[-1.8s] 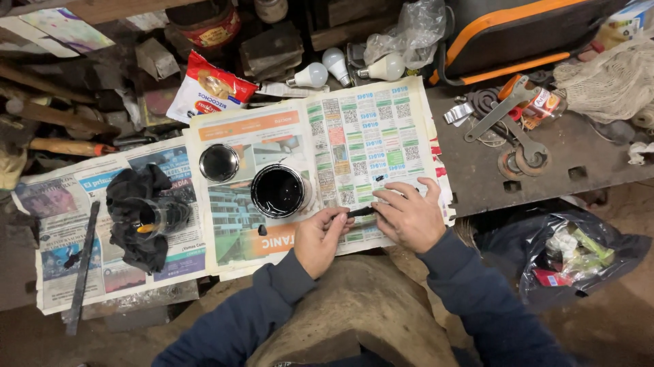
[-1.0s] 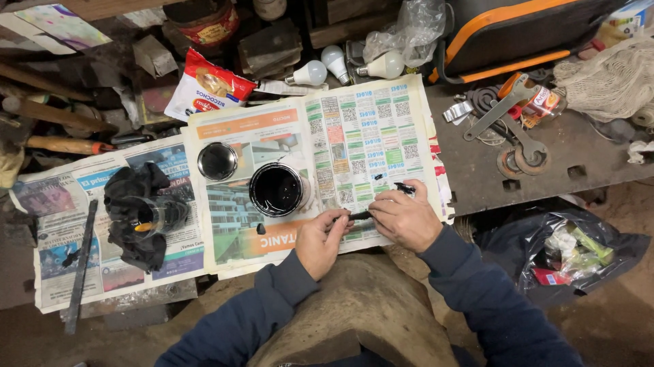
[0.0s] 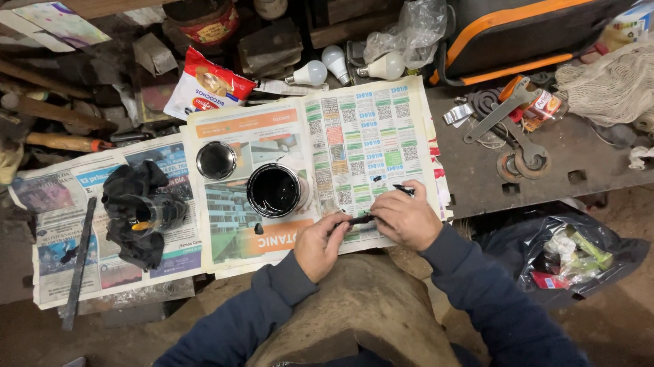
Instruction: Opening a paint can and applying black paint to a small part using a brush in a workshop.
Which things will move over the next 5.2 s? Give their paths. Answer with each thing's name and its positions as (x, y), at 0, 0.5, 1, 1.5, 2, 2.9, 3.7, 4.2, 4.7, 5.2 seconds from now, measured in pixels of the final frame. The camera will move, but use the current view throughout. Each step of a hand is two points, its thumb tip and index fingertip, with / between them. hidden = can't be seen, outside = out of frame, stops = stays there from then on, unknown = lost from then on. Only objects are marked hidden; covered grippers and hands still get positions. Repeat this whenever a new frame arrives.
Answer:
black-handled screwdriver: (357, 220) (356, 215) (351, 215) (340, 218) (307, 255) (80, 344) outside outside outside outside
dark gray rag: (140, 249) (140, 249) (140, 249) (140, 249) (140, 249) (116, 244) (268, 343) outside outside outside
left hand: (344, 225)/(347, 218) (337, 228)/(344, 218) (328, 230)/(333, 219) (326, 236)/(328, 223) (295, 268)/(296, 256) outside/(86, 362) outside outside outside outside
right hand: (379, 223)/(375, 214) (389, 215)/(384, 202) (410, 207)/(405, 196) (408, 214)/(406, 197) (409, 211)/(412, 187) (108, 262)/(114, 252) outside/(257, 361) outside outside outside

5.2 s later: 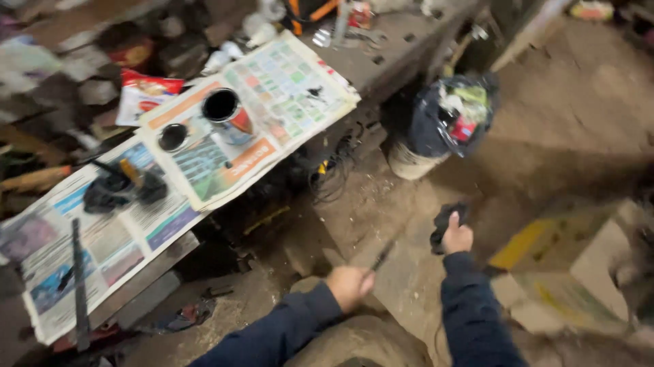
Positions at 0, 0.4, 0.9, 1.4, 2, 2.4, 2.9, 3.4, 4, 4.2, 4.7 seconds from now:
black-handled screwdriver: (380, 259) (371, 256) (352, 279) (355, 293) hidden hidden hidden hidden hidden hidden hidden
dark gray rag: (446, 226) (410, 224) (365, 284) (371, 285) (345, 254) (358, 302) (350, 264) (356, 271) (353, 253) (353, 266) (356, 280)
left hand: (376, 285)/(370, 284) (358, 271)/(349, 283) (352, 285)/(337, 276) (350, 303)/(332, 312) (336, 285)/(326, 301) (341, 309)/(324, 294) (339, 273)/(330, 271) (339, 270)/(329, 266) (331, 272)/(323, 264) (334, 277)/(324, 271) (339, 282)/(331, 273)
right hand: (457, 215)/(455, 235) (405, 246)/(416, 224) (376, 293)/(387, 280) (388, 294)/(395, 284) (371, 276)/(363, 247) (367, 310)/(372, 297) (364, 269)/(363, 263) (363, 272)/(372, 274) (366, 280)/(378, 277) (368, 286)/(373, 277) (370, 295)/(372, 287)

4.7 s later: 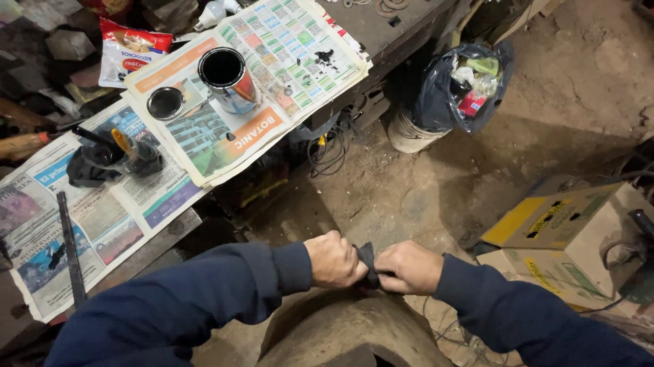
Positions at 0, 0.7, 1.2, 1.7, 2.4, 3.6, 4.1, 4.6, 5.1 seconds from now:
black-handled screwdriver: hidden hidden hidden hidden hidden (360, 236) (359, 253) (357, 271) (351, 253)
dark gray rag: (368, 267) (373, 259) (378, 266) (380, 265) (380, 257) (416, 220) (370, 257) (378, 271) (416, 225)
left hand: (351, 269)/(343, 260) (357, 255)/(350, 249) (359, 252)/(354, 246) (360, 253)/(360, 248) (365, 257)/(359, 249) (340, 238)/(336, 233) (349, 260)/(344, 255) (355, 280)/(348, 280) (337, 263)/(325, 277)
right hand: (382, 283)/(384, 274) (388, 272)/(394, 266) (389, 263)/(382, 264) (394, 273)/(398, 267) (391, 272)/(397, 263) (419, 239)/(427, 238) (387, 272)/(395, 259) (397, 270)/(410, 265) (439, 244)/(436, 242)

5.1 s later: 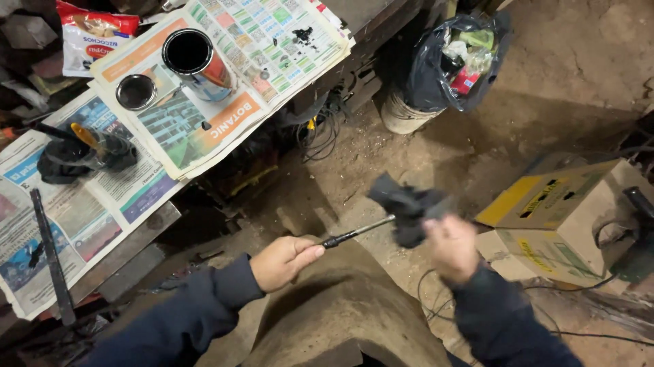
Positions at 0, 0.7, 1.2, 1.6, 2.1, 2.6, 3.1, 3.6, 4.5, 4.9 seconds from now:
black-handled screwdriver: (337, 240) (368, 230) (278, 242) (125, 276) (16, 337) (90, 143) (165, 38) (187, 53) (191, 5) hidden
dark gray rag: (407, 208) (407, 197) (335, 207) (251, 213) (65, 203) stops
open can of black paint: (196, 62) (196, 62) (196, 62) (196, 62) (196, 62) (196, 62) (203, 66) (203, 65) (218, 43) (245, 53)
left hand: (322, 250)/(311, 264) (358, 243)/(343, 250) (261, 262)/(270, 282) (127, 299)/(119, 288) (10, 352)/(7, 340) (72, 167)/(79, 155) (166, 35)/(164, 29) (186, 56)/(186, 65) (196, 10)/(194, 8) (218, 11)/(212, 11)
right hand: (429, 227)/(426, 225) (425, 192)/(422, 193) (339, 203)/(324, 206) (219, 220)/(225, 205) (66, 172)/(41, 204) (224, 118)/(235, 112) (212, 89)/(205, 35) (201, 85)/(198, 31) (216, 62)/(212, 0) (240, 73)/(248, 8)

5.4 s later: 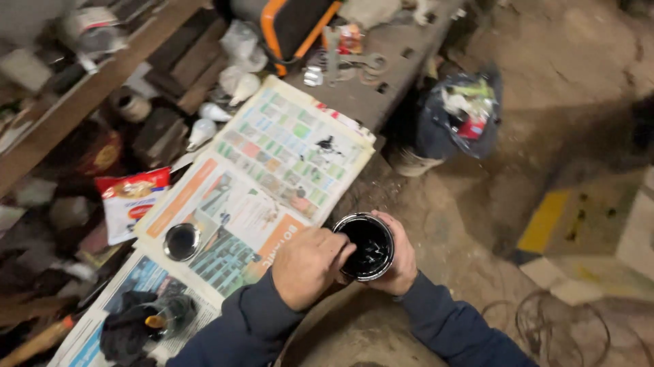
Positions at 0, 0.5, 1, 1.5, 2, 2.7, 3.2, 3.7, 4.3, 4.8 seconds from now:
open can of black paint: (363, 247) (473, 291) (565, 353) outside outside outside outside outside outside outside
left hand: (355, 259)/(349, 254) (476, 302)/(465, 296) outside outside outside outside outside outside outside outside
right hand: (353, 269)/(383, 215) (452, 302)/(508, 268) (535, 364)/(602, 341) outside outside outside outside outside outside outside

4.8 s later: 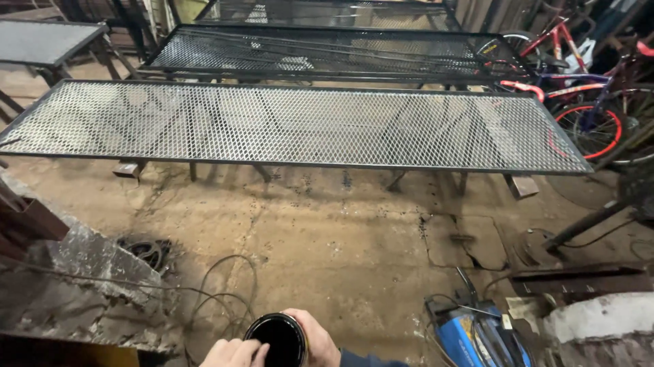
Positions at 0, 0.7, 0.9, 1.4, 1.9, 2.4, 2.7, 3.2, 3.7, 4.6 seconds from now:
open can of black paint: (276, 342) (271, 351) (271, 353) (269, 365) outside outside outside stops
left hand: (267, 347)/(263, 344) (253, 348)/(245, 354) outside/(272, 360) outside outside outside outside outside outside outside
right hand: (287, 338)/(282, 319) (285, 336)/(273, 327) (281, 339)/(274, 325) outside/(277, 331) outside/(275, 337) outside/(271, 344) outside/(271, 349) outside/(278, 341) outside/(280, 338) outside/(276, 342)

